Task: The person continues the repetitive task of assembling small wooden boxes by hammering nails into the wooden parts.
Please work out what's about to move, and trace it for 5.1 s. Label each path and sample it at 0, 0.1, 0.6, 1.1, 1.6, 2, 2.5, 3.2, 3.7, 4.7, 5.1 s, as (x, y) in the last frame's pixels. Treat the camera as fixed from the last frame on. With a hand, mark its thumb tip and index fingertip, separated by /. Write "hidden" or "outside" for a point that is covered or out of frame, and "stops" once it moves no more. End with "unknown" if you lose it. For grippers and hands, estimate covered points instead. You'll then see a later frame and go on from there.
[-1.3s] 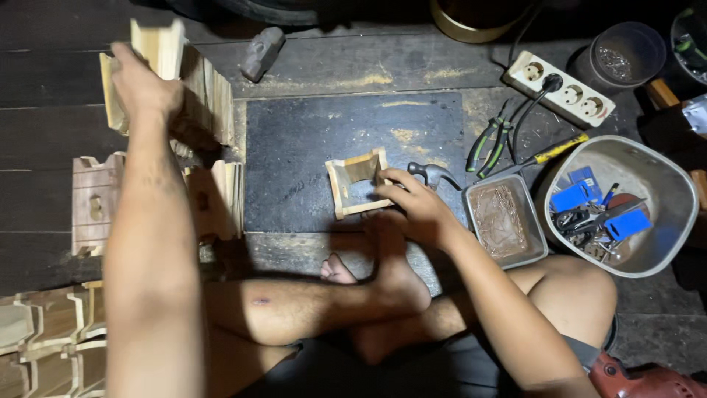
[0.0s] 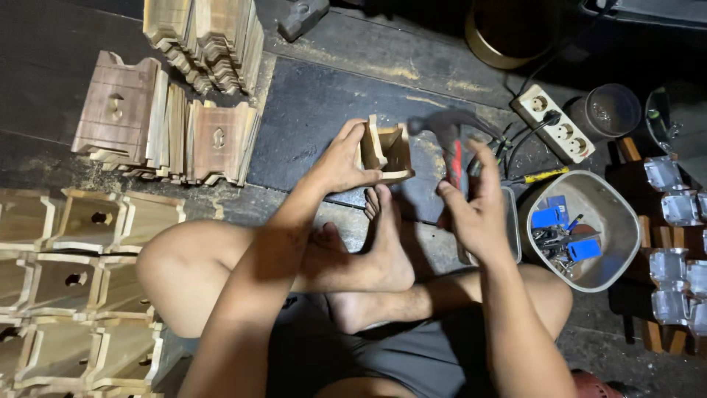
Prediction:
claw hammer with red and black handle: (454, 155) (439, 150) (415, 149) (405, 154) (408, 159) (403, 162) (455, 164) (432, 193) stops
left hand: (380, 179)/(371, 134) (379, 178)/(372, 133) (372, 200)/(373, 116) (369, 185)/(364, 117) (367, 192)/(366, 126) (370, 187)/(367, 122) (370, 187)/(367, 115) (383, 187)/(391, 123) (370, 190)/(367, 136) (359, 190)/(370, 139) (359, 190)/(372, 138)
right hand: (448, 184)/(472, 141) (433, 183)/(446, 143) (422, 189)/(411, 148) (415, 188)/(406, 162) (416, 192)/(408, 167) (407, 195)/(400, 173) (447, 185)/(462, 155) (470, 232)/(476, 223) (491, 225)/(492, 221) (430, 197)/(435, 189) (401, 177)/(404, 163)

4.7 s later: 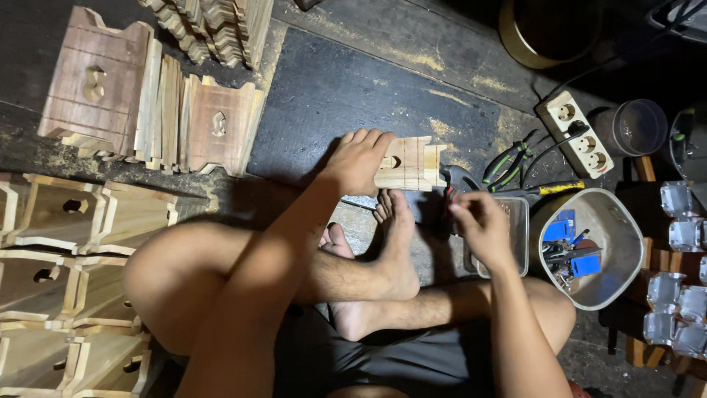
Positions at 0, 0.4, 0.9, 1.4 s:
right hand: (450, 208)/(456, 200) (423, 186)/(428, 171) stops

